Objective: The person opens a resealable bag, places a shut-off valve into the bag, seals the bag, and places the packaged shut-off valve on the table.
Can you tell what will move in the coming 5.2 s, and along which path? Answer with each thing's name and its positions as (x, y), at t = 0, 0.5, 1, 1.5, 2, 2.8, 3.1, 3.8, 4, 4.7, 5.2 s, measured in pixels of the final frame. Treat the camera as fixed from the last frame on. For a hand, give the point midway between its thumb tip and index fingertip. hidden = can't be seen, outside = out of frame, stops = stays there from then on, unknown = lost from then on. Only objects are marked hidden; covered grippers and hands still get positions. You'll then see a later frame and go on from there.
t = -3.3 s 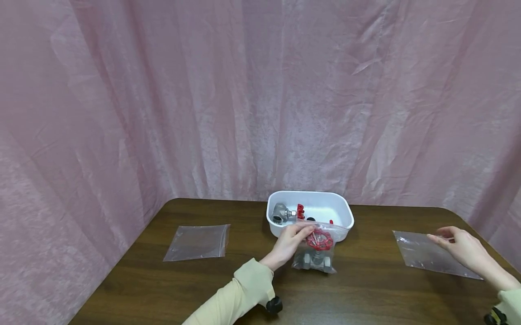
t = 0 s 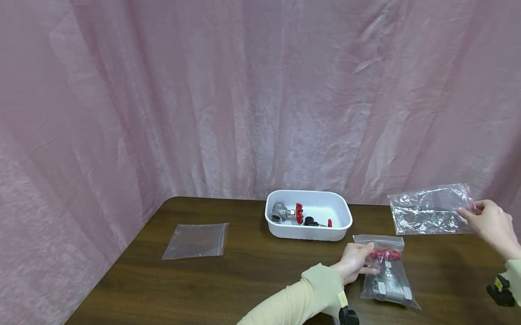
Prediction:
clear resealable bag: (431, 210) (412, 202) (399, 201) (389, 200) (386, 201) (380, 202) (369, 205) (338, 216) (328, 222) (314, 232) (312, 232)
left hand: (372, 246) (371, 248) (369, 250) (370, 249) (364, 244) (346, 249) (336, 241) (326, 209) (321, 204) (312, 199) (310, 205)
right hand: (459, 209) (438, 197) (425, 193) (417, 191) unknown

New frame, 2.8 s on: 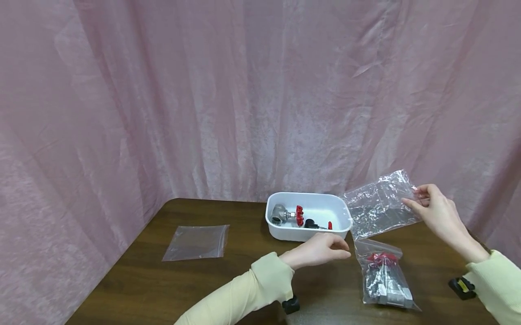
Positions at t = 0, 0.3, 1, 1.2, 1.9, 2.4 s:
clear resealable bag: (380, 205) (370, 208) (339, 218) (328, 225) (314, 234) (312, 234)
left hand: (346, 251) (336, 244) (327, 211) (321, 206) (312, 201) (310, 207)
right hand: (406, 194) (393, 195) (355, 202) (347, 204) (325, 214) (321, 215)

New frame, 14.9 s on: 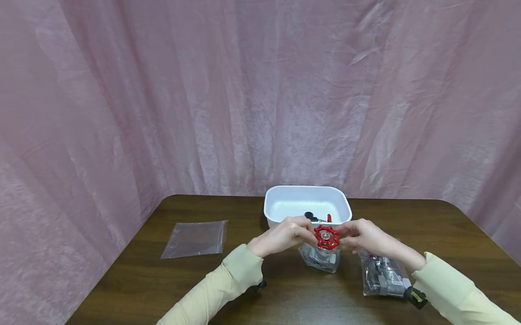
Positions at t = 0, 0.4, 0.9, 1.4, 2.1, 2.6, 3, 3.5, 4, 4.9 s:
clear resealable bag: (321, 252) (321, 251) (322, 251) (323, 251) (323, 251) (324, 251) (326, 250) (327, 248) (328, 244) (326, 242)
right hand: (332, 238) (334, 240) (340, 240) (338, 235) (338, 237) (341, 239) (343, 234) (343, 232) (340, 226) (345, 231)

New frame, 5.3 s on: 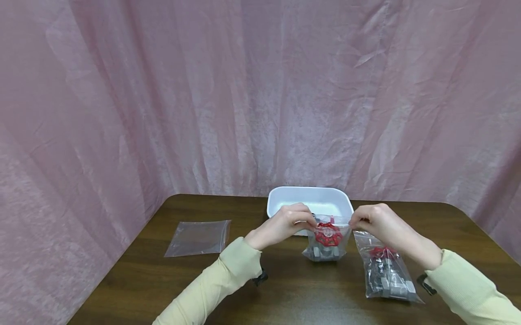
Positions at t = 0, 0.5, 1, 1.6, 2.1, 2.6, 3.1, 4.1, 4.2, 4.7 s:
left hand: (312, 229) (308, 227) (308, 225) (304, 222) (302, 223) stops
right hand: (348, 226) (344, 227) (343, 229) (343, 229) (346, 221) (331, 222) (310, 227) (311, 231) (312, 232) (316, 229)

